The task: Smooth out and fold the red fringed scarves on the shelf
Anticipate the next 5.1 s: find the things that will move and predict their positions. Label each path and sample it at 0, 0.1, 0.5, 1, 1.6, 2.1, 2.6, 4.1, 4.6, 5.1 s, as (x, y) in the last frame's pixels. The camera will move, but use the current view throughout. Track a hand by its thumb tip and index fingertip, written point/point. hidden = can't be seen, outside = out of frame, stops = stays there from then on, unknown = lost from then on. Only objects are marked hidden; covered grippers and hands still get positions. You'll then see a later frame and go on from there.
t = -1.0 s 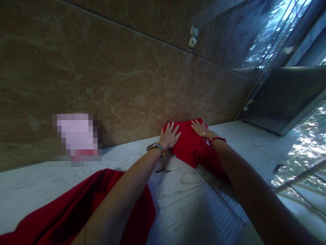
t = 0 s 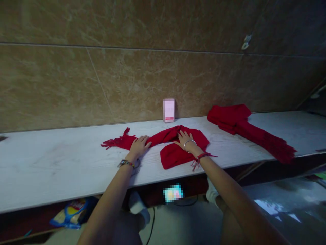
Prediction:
red fringed scarf: (174, 136) (173, 135) (168, 134) (171, 135) (176, 137) (173, 142) (163, 144) (162, 137) (167, 138) (167, 137)
left hand: (150, 143)/(150, 138) (147, 141)/(148, 138) (143, 136)/(144, 137) (139, 143)/(141, 138) (166, 151)/(166, 145) (165, 147)/(165, 147) (128, 138)/(126, 135) (140, 141)/(145, 137) (145, 148)/(146, 135) (142, 142)/(147, 134)
right hand: (173, 142)/(175, 133) (173, 141)/(175, 134) (175, 137)/(172, 133) (180, 129)/(176, 130) (190, 139)/(186, 136) (203, 141)/(196, 136) (212, 139)/(208, 135) (182, 132)/(177, 132) (196, 136)/(192, 131) (199, 137)/(196, 132)

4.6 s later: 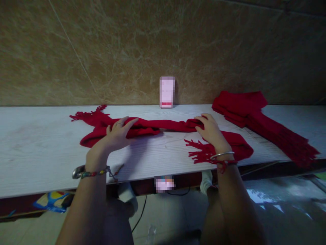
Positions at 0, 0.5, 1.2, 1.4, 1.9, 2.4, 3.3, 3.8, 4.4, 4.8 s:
red fringed scarf: (163, 126) (163, 126) (169, 123) (170, 123) (170, 123) (172, 123) (176, 123) (172, 121) (171, 122) (169, 122)
left hand: (131, 137)/(134, 121) (129, 129)/(137, 120) (159, 135)/(160, 125) (167, 134)/(168, 135) (174, 135)/(174, 137) (178, 138)/(179, 136) (176, 134)/(174, 119) (179, 136)/(176, 120) (182, 139)/(179, 121) (181, 139)/(178, 122)
right hand: (197, 126)/(192, 119) (200, 128)/(196, 121) (186, 136)/(183, 136) (183, 139)/(179, 140) (204, 143)/(203, 134) (198, 133)/(196, 133) (207, 124)/(199, 119) (188, 138)/(184, 131) (187, 140)/(185, 140) (185, 140)/(182, 141)

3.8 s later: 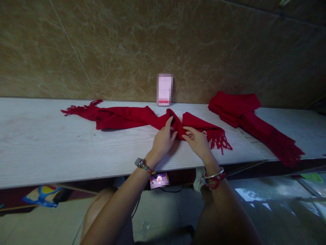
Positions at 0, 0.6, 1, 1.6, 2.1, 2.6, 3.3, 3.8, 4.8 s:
red fringed scarf: (168, 118) (166, 119) (165, 119) (165, 119) (165, 119) (164, 119) (166, 120) (161, 124) (162, 125)
left hand: (175, 133)/(172, 117) (177, 136)/(175, 119) (176, 136)/(174, 119) (177, 136)/(175, 120) (177, 136)/(175, 121) (176, 136)/(176, 123) (167, 131)/(167, 126) (152, 127)/(151, 124) (152, 127)/(154, 123)
right hand: (183, 135)/(180, 128) (182, 137)/(180, 137) (180, 137)/(177, 138) (180, 137)/(177, 139) (180, 137)/(177, 139) (180, 136)/(177, 138) (197, 128)/(194, 130) (209, 125)/(207, 128) (210, 125)/(209, 128)

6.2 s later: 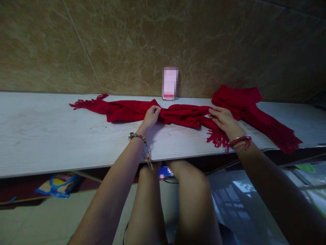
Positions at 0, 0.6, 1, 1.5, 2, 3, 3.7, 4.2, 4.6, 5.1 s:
red fringed scarf: (164, 114) (163, 102) (161, 109) (161, 106) (160, 107) (165, 105) (162, 105) (164, 106) stops
left hand: (159, 108)/(160, 111) (145, 94)/(145, 96) (142, 97)/(143, 100) (135, 98)/(135, 98) (135, 97)/(136, 96) (163, 110)/(164, 111) (153, 104)/(157, 103) (159, 109)/(163, 111) (163, 115)/(164, 116) (163, 113)/(162, 116)
right hand: (204, 110)/(210, 110) (201, 91)/(206, 92) (196, 101)/(199, 101) (201, 97)/(206, 98) (195, 103)/(197, 103) (180, 122)/(173, 109) (181, 114)/(174, 112) (183, 111)/(181, 113) (177, 115)/(176, 113) (175, 111)/(172, 112)

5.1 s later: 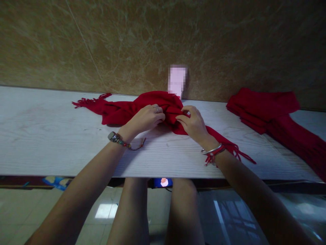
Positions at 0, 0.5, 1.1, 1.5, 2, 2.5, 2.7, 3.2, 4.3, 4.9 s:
red fringed scarf: (167, 110) (164, 109) (163, 116) (165, 114) (166, 115) (161, 115) (162, 116) (162, 113) (160, 113) (160, 114)
left hand: (163, 119)/(162, 122) (141, 100)/(144, 101) (143, 112)/(154, 109) (161, 127)/(166, 124) (161, 116)/(164, 116) (141, 102)/(146, 101) (145, 109)/(152, 106) (160, 130)/(165, 124) (163, 128)/(167, 127) (146, 104)/(152, 104)
right hand: (177, 117)/(173, 119) (212, 104)/(210, 104) (202, 116)/(195, 113) (187, 124)/(183, 118) (191, 118)/(189, 119) (208, 111)/(206, 111) (201, 116)/(198, 115) (186, 130)/(185, 132) (194, 121)/(193, 122) (207, 112)/(206, 114)

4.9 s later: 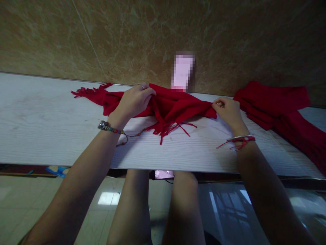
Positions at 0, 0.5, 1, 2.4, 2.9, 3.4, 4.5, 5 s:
red fringed scarf: (163, 106) (163, 107) (164, 107) (165, 119) (166, 119) (168, 121) (176, 114) (174, 116)
left hand: (150, 95)/(155, 95) (136, 97)/(144, 98) (154, 106)/(158, 103) (151, 97)/(150, 92) (154, 101)/(154, 85) (169, 115)/(172, 113) (144, 99)/(146, 96) (146, 102)/(144, 101)

